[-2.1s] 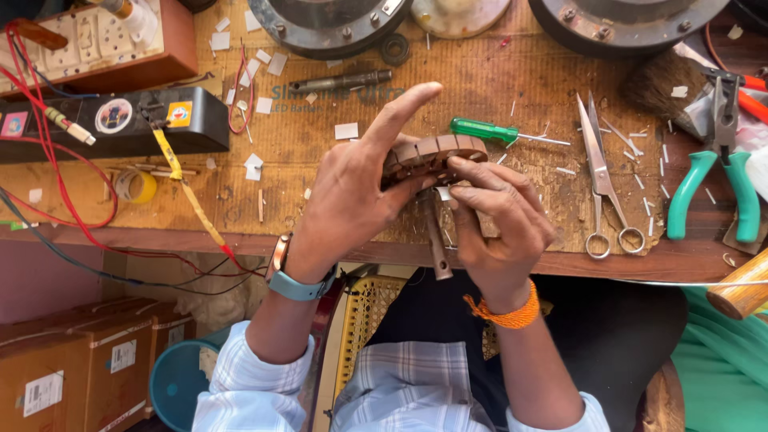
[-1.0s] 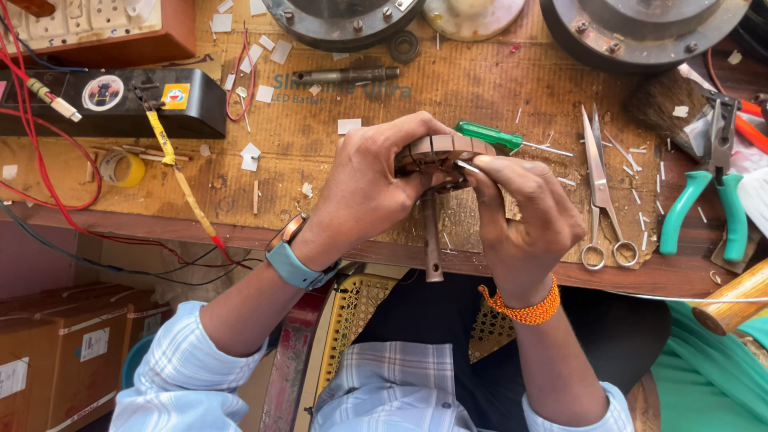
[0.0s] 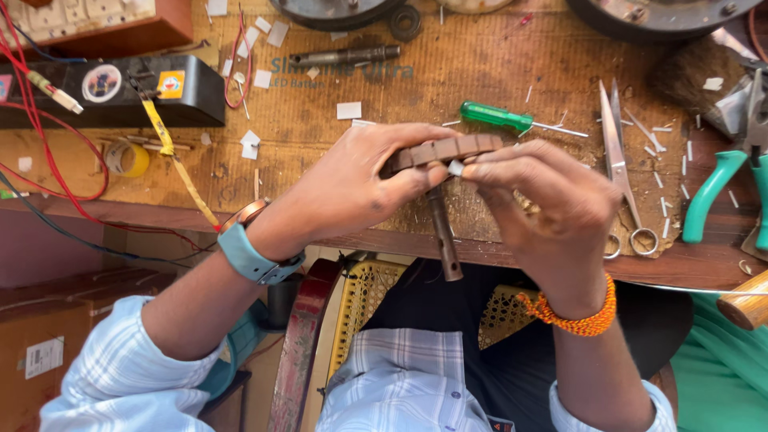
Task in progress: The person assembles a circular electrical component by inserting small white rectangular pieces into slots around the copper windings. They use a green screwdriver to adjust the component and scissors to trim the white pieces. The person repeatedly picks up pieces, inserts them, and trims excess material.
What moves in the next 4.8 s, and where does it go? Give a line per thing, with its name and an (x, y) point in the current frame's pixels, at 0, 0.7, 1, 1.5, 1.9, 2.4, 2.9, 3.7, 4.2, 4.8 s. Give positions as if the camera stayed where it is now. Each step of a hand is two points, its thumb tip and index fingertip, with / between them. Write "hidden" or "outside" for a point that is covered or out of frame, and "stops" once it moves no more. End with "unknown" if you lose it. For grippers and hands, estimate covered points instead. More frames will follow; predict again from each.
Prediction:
round stator with copper windings and shaft: (444, 152) (464, 153) (468, 148) (476, 141) (479, 138) (448, 217) (432, 213) (436, 157) (428, 184) (438, 189)
small white insulating piece: (456, 168) (472, 163) (473, 159) (484, 154) hidden hidden hidden hidden hidden hidden
left hand: (432, 180)/(446, 145) (460, 179)/(463, 145) (462, 175)/(458, 150) (471, 169)/(459, 153) (466, 167)/(460, 154) (416, 247)/(442, 204) (437, 240)/(412, 204) (454, 187)/(413, 145) (437, 212)/(403, 180) (449, 224)/(425, 178)
right hand: (469, 170)/(472, 164) (489, 170)/(481, 164) (487, 163)/(481, 154) (499, 170)/(491, 159) (496, 155)/(487, 153) (454, 223)/(461, 184) (442, 246)/(448, 204) (454, 181)/(468, 117) (442, 206)/(447, 168) (457, 208)/(468, 172)

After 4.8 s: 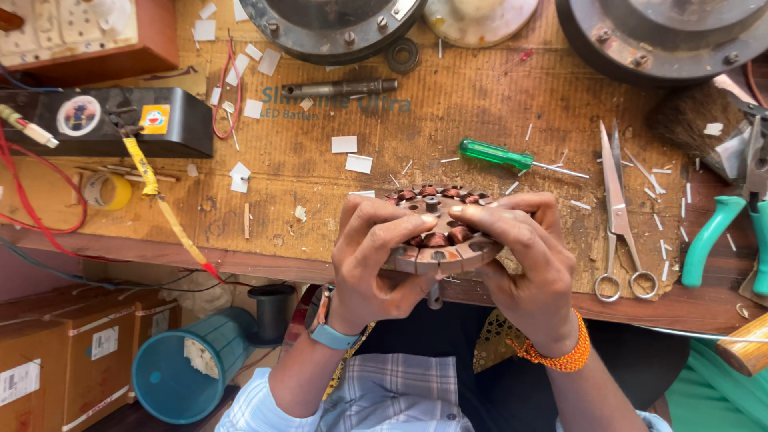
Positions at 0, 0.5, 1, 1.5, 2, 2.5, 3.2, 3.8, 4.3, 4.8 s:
green screwdriver: (510, 158) (510, 158) (510, 158) (689, 222) (574, 300) (569, 307) (534, 314) (545, 305) (636, 269) (606, 279)
left hand: (447, 265)/(424, 220) (444, 265)/(421, 232) (435, 255)/(414, 215) (434, 257)/(443, 212) (419, 252)/(434, 218) (429, 253)/(442, 219) (444, 240)/(441, 218) (452, 247)/(446, 217) (441, 254)/(445, 220) (431, 262)/(438, 226)
right hand: (455, 245)/(468, 212) (457, 246)/(468, 231) (533, 197)/(531, 163) (598, 217)/(630, 192) (532, 297)/(574, 271) (529, 295)/(571, 282) (490, 285)/(516, 275) (500, 285)/(528, 274) (580, 259)/(611, 233) (561, 271)/(596, 245)

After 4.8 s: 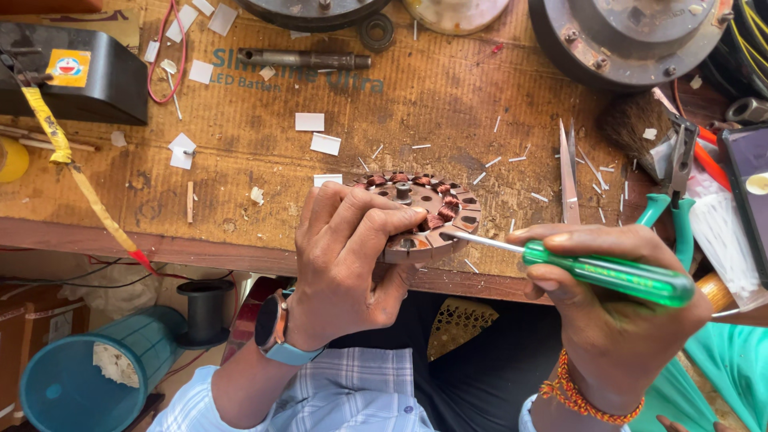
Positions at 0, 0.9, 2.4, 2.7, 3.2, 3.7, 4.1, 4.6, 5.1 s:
round stator with copper windings and shaft: (410, 212) (413, 213) (432, 196) (426, 200) (429, 199) (429, 200) (442, 201) (444, 199) (429, 198)
green screwdriver: (578, 264) (535, 277) (580, 263) (571, 257) (556, 260) (549, 264) (540, 279) (561, 273) (514, 287)
left hand: (400, 250)/(412, 212) (411, 247)/(417, 208) (443, 201)/(497, 158) (418, 214)/(454, 150) (411, 215)/(464, 169) (416, 208)/(475, 179) (435, 206)/(484, 187) (440, 206)/(486, 184) (414, 205)/(460, 176)
right hand: (534, 257)/(563, 233) (483, 262)/(513, 238) (563, 266)/(572, 246) (546, 260)/(564, 236) (530, 256)/(550, 237) (515, 259)/(530, 245) (514, 273)/(531, 254) (525, 268)/(543, 251) (489, 276)/(507, 257)

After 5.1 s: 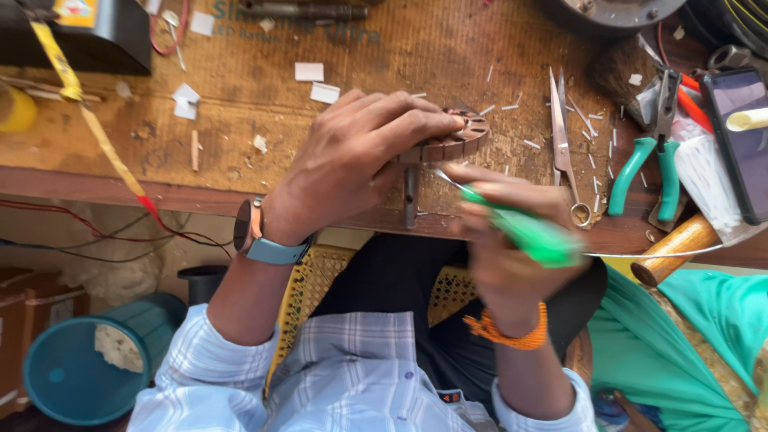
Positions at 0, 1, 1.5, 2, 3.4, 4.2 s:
green screwdriver: (510, 223) (408, 58) stops
steel scissors: (562, 156) (562, 156) (562, 156) (562, 156) (560, 180) (553, 184)
left hand: (413, 151)/(456, 114) (393, 171)/(420, 114) (390, 168)/(415, 119) (429, 188)/(442, 46) (246, 133)/(218, 68) (230, 158)/(197, 103)
right hand: (485, 203)/(502, 190) (434, 162)/(419, 90) (435, 165)/(426, 93) (537, 142)/(544, 111) (539, 240)/(562, 199) (532, 240)/(555, 213)

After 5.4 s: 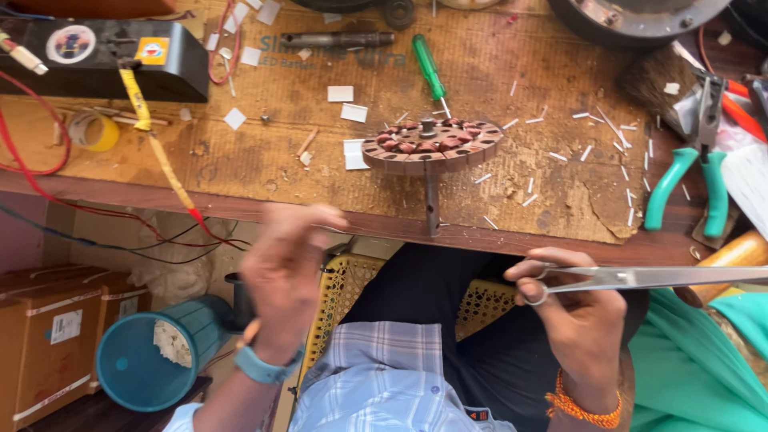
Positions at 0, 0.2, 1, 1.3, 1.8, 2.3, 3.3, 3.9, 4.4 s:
steel scissors: (618, 278) (574, 276) (504, 283) (490, 275) (489, 278) (480, 281) (482, 277) (480, 275) (473, 273)
small white insulating piece: (332, 229) (451, 265) (528, 241) (518, 236) (513, 237) (494, 232) (493, 236) (490, 235) (478, 233)
left hand: (325, 231)/(332, 224) (440, 261)/(440, 257) (518, 236)/(518, 225) (509, 228)/(507, 219) (506, 233)/(507, 219) (486, 224)/(488, 217) (487, 229)/(488, 224) (484, 228)/(485, 224) (473, 224)/(476, 222)
right hand: (522, 281)/(534, 252) (499, 297)/(500, 270) (484, 373)/(458, 299) (461, 360)/(449, 296) (459, 356)/(450, 301) (457, 368)/(444, 309) (459, 368)/(447, 305) (462, 369)/(448, 310) (459, 359)/(449, 318)

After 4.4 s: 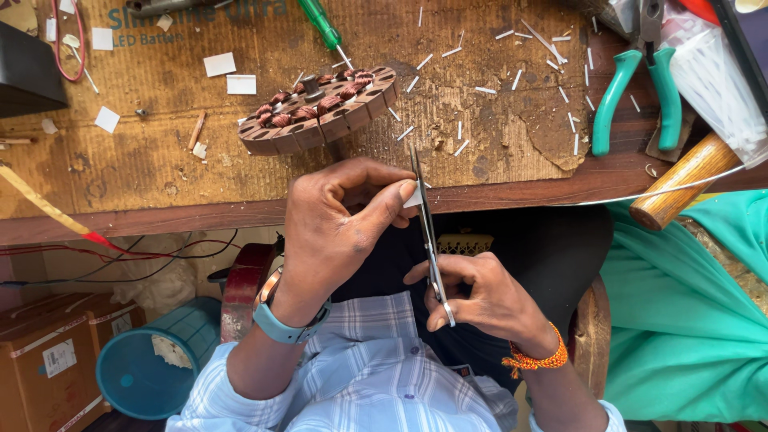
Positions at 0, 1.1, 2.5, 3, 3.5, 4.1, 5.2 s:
steel scissors: (428, 234) (613, 250) (452, 240) (448, 239) (507, 214) (441, 75) (441, 75)
small white insulating piece: (413, 196) (483, 250) (439, 204) (437, 203) (421, 199) (428, 297) (459, 291)
left hand: (405, 186)/(411, 183) (475, 260)/(481, 237) (429, 198)/(436, 193) (429, 198)/(435, 196) (405, 198)/(412, 191) (424, 295)/(421, 293) (450, 293)/(450, 283)
right hand: (424, 327)/(414, 284) (492, 255)/(517, 239) (442, 348)/(420, 274) (437, 336)/(422, 273) (469, 295)/(467, 246) (487, 115)/(513, 63) (637, 236)/(625, 231)

